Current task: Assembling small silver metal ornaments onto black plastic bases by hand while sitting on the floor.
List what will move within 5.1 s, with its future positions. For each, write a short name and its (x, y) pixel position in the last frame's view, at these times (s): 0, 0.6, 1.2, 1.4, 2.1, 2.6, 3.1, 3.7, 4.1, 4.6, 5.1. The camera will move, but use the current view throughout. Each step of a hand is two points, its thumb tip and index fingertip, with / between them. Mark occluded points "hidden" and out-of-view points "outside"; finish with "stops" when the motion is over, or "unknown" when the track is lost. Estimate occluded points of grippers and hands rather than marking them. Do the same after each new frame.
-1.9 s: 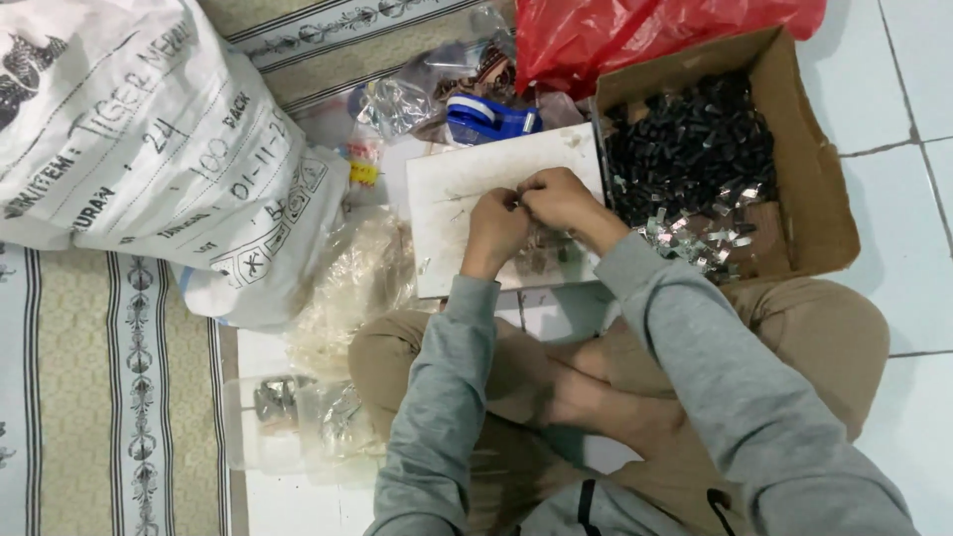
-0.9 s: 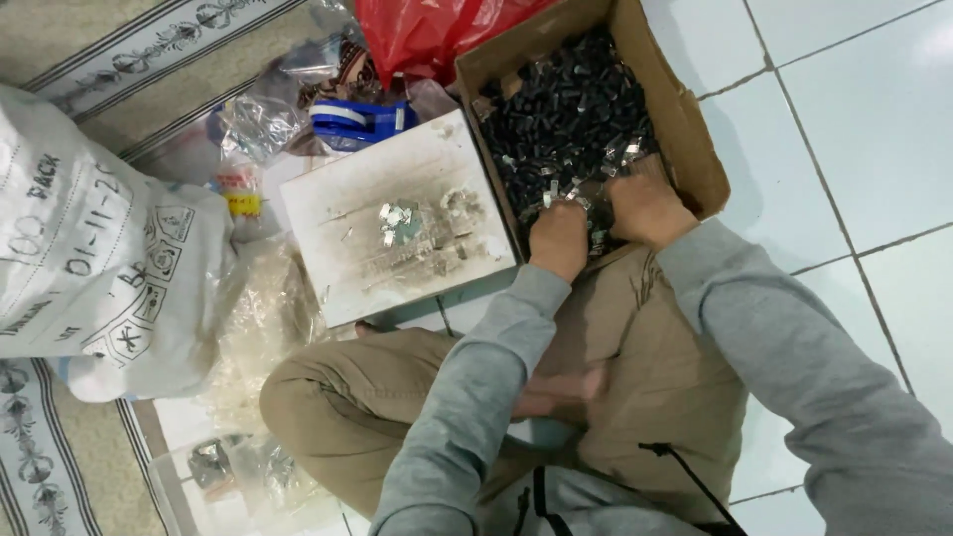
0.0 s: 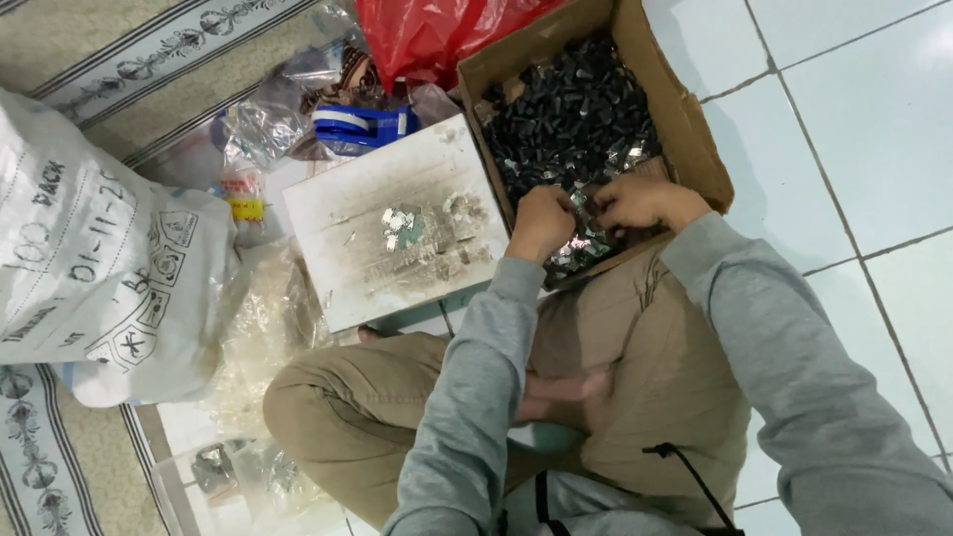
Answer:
bunch of small silver metal pieces: hidden hidden (584, 203) (582, 201) (588, 205) (585, 204) (586, 200) (586, 199) (580, 190) (410, 208) (380, 217)
left hand: (564, 214)/(571, 210) (577, 212)/(577, 210) (577, 211)/(577, 207) (572, 210)/(576, 205) (573, 205)/(578, 199) (564, 195)/(569, 190) (571, 199)/(575, 190) (572, 201)/(579, 190) (565, 198)/(572, 181) (382, 227)/(388, 211) (353, 247)/(356, 209)
right hand: (601, 230)/(600, 220) (601, 230)/(593, 202) (595, 208)/(590, 196) (595, 208)/(590, 198) (597, 214)/(591, 201) (601, 205)/(593, 195) (603, 205)/(589, 184) (599, 208)/(588, 191) (588, 198)/(586, 186) (411, 218)/(409, 208) (384, 214)/(374, 208)

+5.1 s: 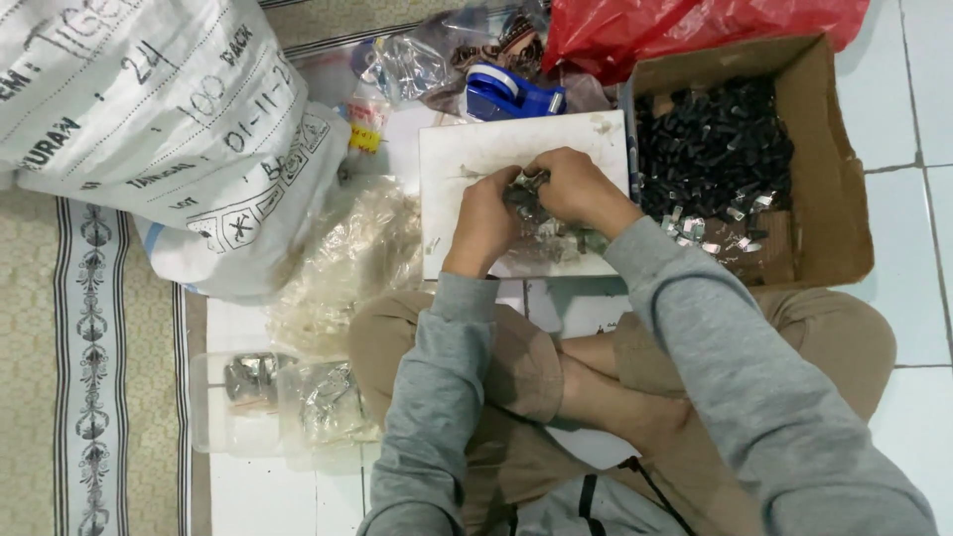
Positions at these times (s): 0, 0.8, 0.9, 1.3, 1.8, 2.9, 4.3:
left hand: (507, 206)/(519, 170) (647, 211)/(659, 186) (681, 218)/(693, 203) (677, 219)/(677, 215) (685, 227)/(685, 226) (704, 225)/(703, 204) (671, 201)/(670, 205)
right hand: (543, 183)/(529, 175) (752, 217)/(746, 202) (733, 230)/(729, 224) (713, 232)/(711, 220) (704, 236)/(698, 225) (715, 222)/(703, 215) (708, 220)/(704, 212)

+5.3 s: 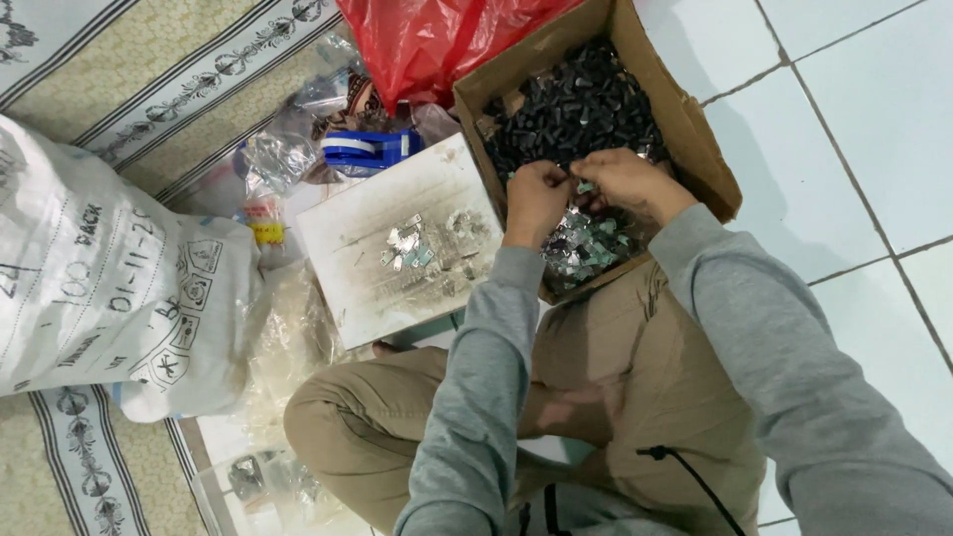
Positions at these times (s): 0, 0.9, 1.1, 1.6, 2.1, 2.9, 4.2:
bunch of small silver metal pieces: (578, 182) (591, 185) (589, 185) (581, 193) (572, 190) (586, 188) (604, 183)
left hand: (567, 187)/(567, 182) (568, 220)/(574, 218) (571, 222)/(576, 222) (572, 198)/(576, 195) (564, 192)/(576, 184) (568, 193)/(567, 194) (571, 220)/(571, 202)
right hand: (570, 168)/(572, 179) (587, 172)/(584, 172) (588, 173)/(587, 173) (592, 172)/(588, 175) (578, 192)/(581, 181) (588, 179)/(584, 179) (592, 160)/(597, 175)

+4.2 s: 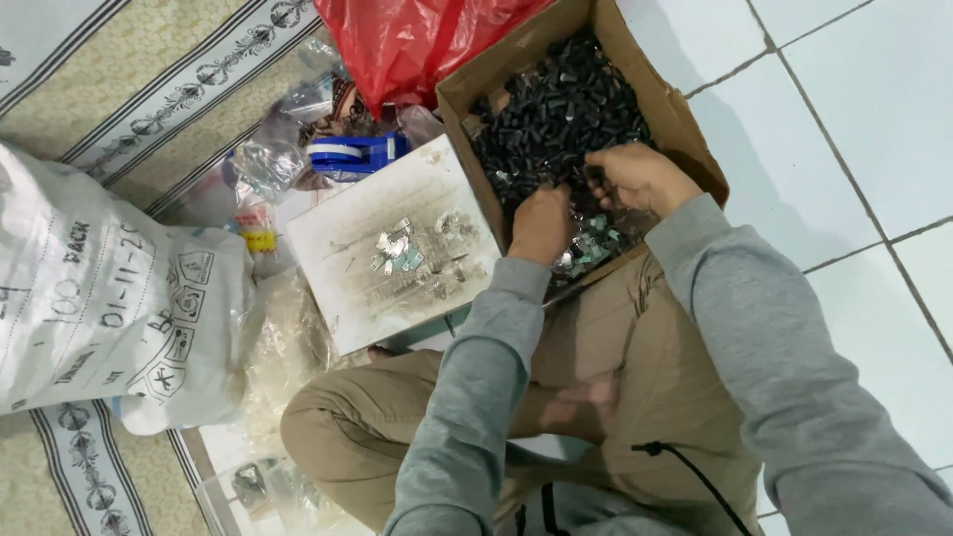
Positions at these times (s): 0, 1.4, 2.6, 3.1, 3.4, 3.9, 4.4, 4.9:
bunch of small silver metal pieces: (596, 180) (577, 199) (587, 190) (588, 195) (532, 195) (401, 232) (382, 248) (383, 251)
left hand: (564, 218)/(563, 200) (564, 195)/(568, 190) (577, 206)/(579, 175) (557, 232)/(545, 179) (402, 296)/(348, 266) (386, 292)/(357, 271) (381, 292)/(352, 267) (382, 289)/(349, 257)
right hand: (583, 158)/(589, 172) (570, 185)/(576, 193) (584, 198)/(589, 182) (575, 207)/(566, 193) (518, 219)/(517, 210) (393, 250)/(389, 234) (376, 249)/(369, 243) (395, 252)/(368, 235)

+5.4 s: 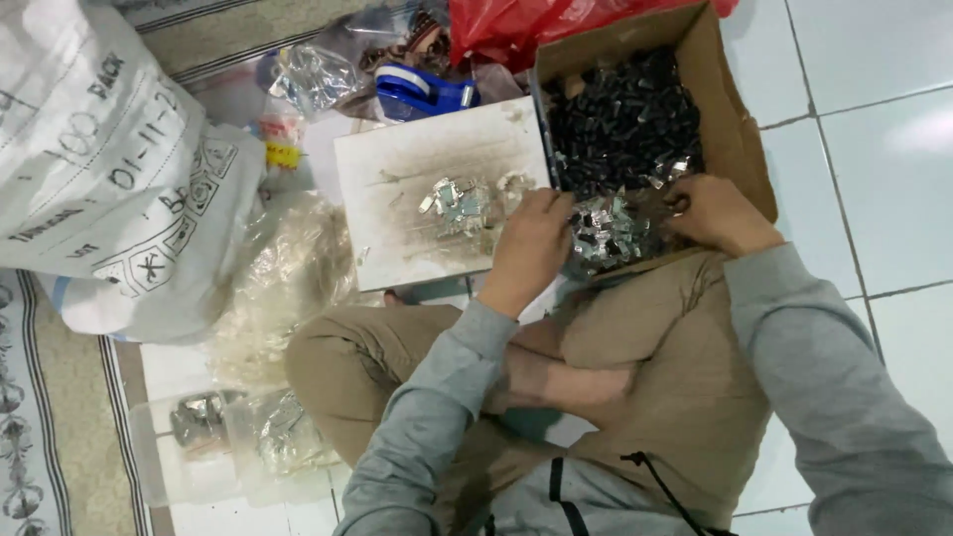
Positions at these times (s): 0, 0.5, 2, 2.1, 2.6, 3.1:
left hand: (564, 222)/(574, 196) (612, 218)/(613, 220) (627, 225)/(627, 217) (631, 224)/(626, 215) (631, 223)/(628, 216) (627, 216)/(623, 211)
right hand: (670, 224)/(670, 203) (658, 226)/(652, 224) (646, 230)/(636, 226) (646, 226)/(638, 221) (634, 224)/(634, 216) (633, 229)/(634, 226)

